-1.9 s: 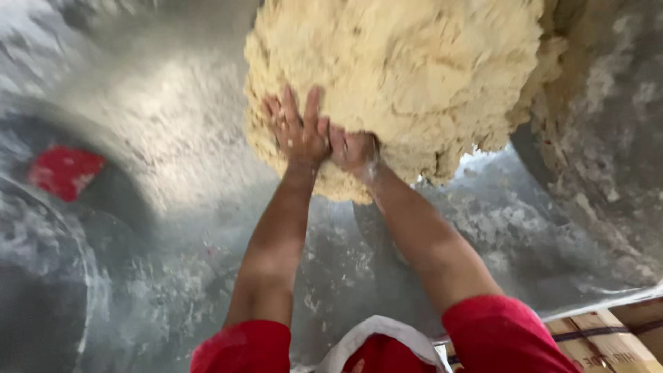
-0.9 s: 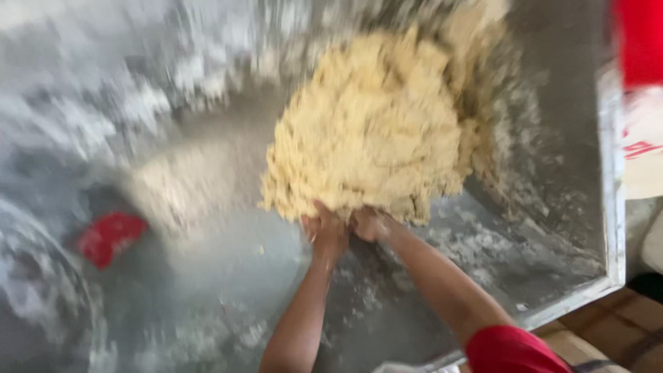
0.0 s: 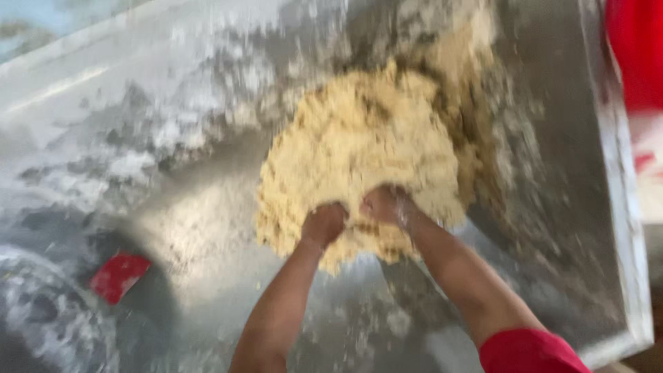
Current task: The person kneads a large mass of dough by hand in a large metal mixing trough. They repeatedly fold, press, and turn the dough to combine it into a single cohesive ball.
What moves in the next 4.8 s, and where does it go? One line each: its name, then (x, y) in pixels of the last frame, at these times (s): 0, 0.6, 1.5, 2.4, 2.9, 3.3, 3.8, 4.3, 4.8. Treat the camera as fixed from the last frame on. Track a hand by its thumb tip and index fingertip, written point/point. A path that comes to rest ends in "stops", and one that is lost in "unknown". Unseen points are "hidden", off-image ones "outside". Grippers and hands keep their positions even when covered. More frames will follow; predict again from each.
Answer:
large mass of yellow dough: (358, 166) (362, 164) (381, 144) (387, 138) (387, 156) (403, 155) (396, 160) (380, 200) (375, 209)
left hand: (343, 201)/(343, 192) (357, 145)/(360, 142) (375, 143)/(366, 153) (343, 69)/(338, 74) (349, 95)/(353, 88) (381, 104)/(384, 112) (406, 108)/(390, 104) (419, 159)/(401, 141) (402, 249)/(374, 204)
right hand: (363, 192)/(372, 190) (378, 154)/(387, 155) (392, 92)/(393, 100) (470, 48)/(469, 66) (456, 65)/(456, 76) (445, 158)/(440, 161) (495, 67)/(498, 70) (471, 156)/(467, 165) (452, 248)/(432, 248)

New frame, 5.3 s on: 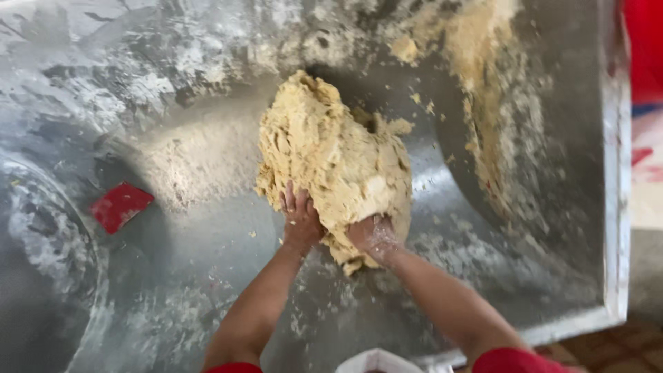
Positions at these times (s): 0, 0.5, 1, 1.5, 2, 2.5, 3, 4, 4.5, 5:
large mass of yellow dough: (334, 169) (347, 169) (340, 162) (343, 169) (333, 155) (336, 142) (344, 159) (343, 147) (344, 155) (358, 147)
left hand: (323, 224)/(310, 201) (308, 213)/(318, 187) (351, 177)/(300, 130) (318, 162)/(280, 130) (326, 153)/(290, 132) (330, 155)/(281, 130) (332, 159)/(287, 130) (321, 165)/(286, 135) (359, 228)/(333, 189) (359, 230)/(349, 208)
right hand: (354, 230)/(357, 221) (345, 223)/(342, 219) (379, 191)/(383, 186) (378, 170)/(372, 172) (370, 84)/(366, 90) (339, 68)/(348, 85) (363, 104)/(366, 115) (372, 178)/(371, 185) (388, 237)/(393, 238) (353, 229)/(362, 222)

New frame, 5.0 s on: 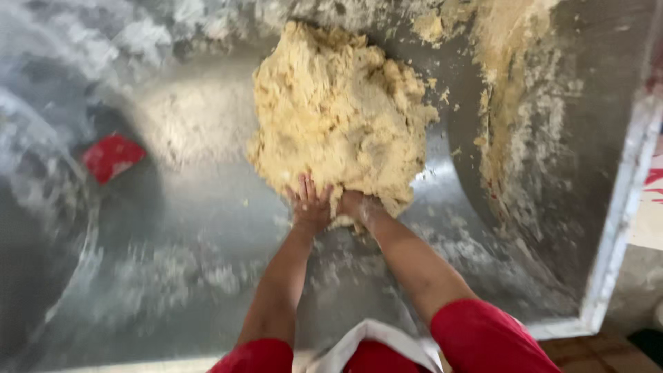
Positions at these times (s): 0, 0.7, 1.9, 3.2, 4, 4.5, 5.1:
large mass of yellow dough: (340, 122) (318, 124) (331, 142) (329, 155) (325, 135) (331, 137) (336, 135)
left hand: (334, 204)/(327, 183) (327, 210)/(324, 209) (328, 193)/(329, 195) (279, 107)/(268, 102) (278, 92)/(246, 83) (256, 78)/(230, 72) (262, 89)/(238, 80)
right hand: (330, 203)/(340, 198) (343, 205)/(347, 201) (322, 173)/(332, 179) (294, 102)/(301, 102) (354, 67)/(350, 61) (424, 68)/(425, 50) (465, 119)/(484, 96)

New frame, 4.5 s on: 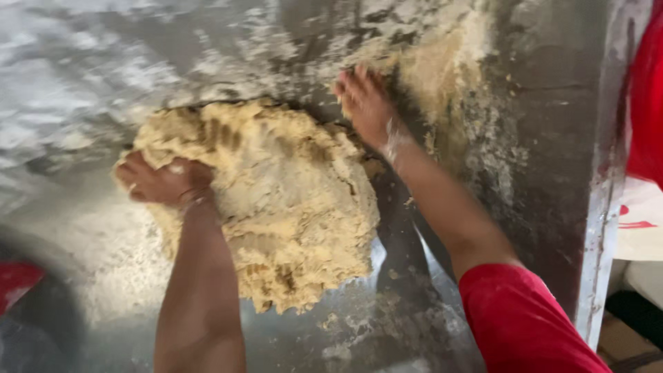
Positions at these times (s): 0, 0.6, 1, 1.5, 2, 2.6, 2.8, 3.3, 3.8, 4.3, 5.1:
large mass of yellow dough: (264, 199) (264, 200) (262, 205) (263, 205) (261, 215) (267, 199) (264, 207) (238, 206) (266, 200) (261, 197) (247, 200)
left hand: (160, 156)/(130, 155) (162, 172)/(131, 168) (170, 177)/(136, 169) (155, 164)/(135, 165) (165, 179)/(129, 178) (160, 157)/(124, 157) (161, 165)/(113, 158) (200, 198)/(170, 185) (264, 249)/(221, 230) (245, 251)/(225, 229) (266, 269)/(265, 268)
right hand: (346, 116)/(345, 95) (405, 158)/(420, 132) (405, 234)/(424, 205) (369, 175)/(360, 163) (388, 197)/(386, 192) (369, 153)/(364, 142) (375, 157)/(375, 155) (296, 221)/(302, 212) (319, 245)/(313, 240) (299, 225)/(306, 222) (299, 279)/(315, 275)

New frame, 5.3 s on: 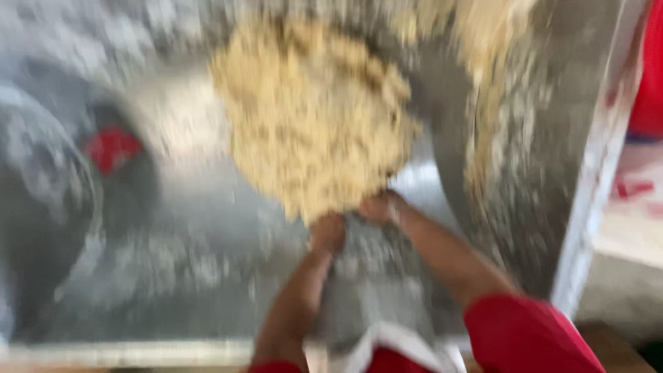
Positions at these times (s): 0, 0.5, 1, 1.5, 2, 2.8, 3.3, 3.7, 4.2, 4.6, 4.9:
large mass of yellow dough: (314, 117) (313, 133) (312, 141) (304, 129) (306, 147) (297, 108) (322, 135) (319, 119) (328, 112) (314, 128) (304, 153)
left hand: (340, 211)/(335, 207) (338, 207)/(334, 209) (333, 183)/(329, 183) (331, 177)/(327, 181) (310, 188)/(311, 186) (283, 141)/(283, 145) (273, 185)/(272, 188) (279, 191)/(283, 188) (298, 192)/(301, 190) (303, 130)/(305, 126) (311, 128)/(306, 131)
right hand: (364, 212)/(373, 216) (360, 199)/(371, 208) (359, 175)/(373, 184) (369, 118)/(381, 130) (334, 86)/(347, 94) (285, 103)/(293, 116) (284, 165)/(293, 170) (305, 187)/(315, 196) (307, 184)/(314, 196) (329, 132)/(333, 131) (316, 117)/(319, 126)

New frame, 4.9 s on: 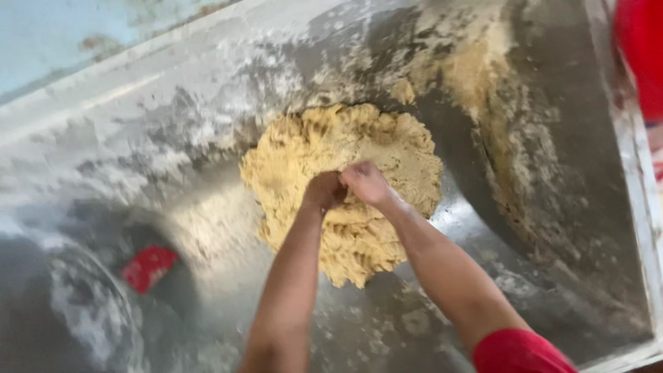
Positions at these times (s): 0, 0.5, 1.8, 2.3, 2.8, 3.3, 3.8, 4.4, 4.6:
large mass of yellow dough: (342, 189) (334, 179) (365, 227) (366, 196) (361, 223) (361, 200) (352, 191) (336, 198) (338, 197)
left hand: (342, 164)/(338, 167) (276, 138)/(277, 136) (356, 295)/(331, 269) (358, 259)/(350, 254) (308, 245)/(263, 201) (300, 188)/(297, 168) (285, 176)/(272, 158) (313, 172)/(293, 154) (341, 164)/(314, 134)
right hand: (344, 152)/(349, 159) (332, 103)/(341, 108) (417, 268)/(405, 244) (409, 232)/(407, 221) (378, 252)/(375, 245) (357, 217)/(351, 211) (301, 167)/(296, 165) (341, 201)/(352, 211) (334, 210)/(347, 219)

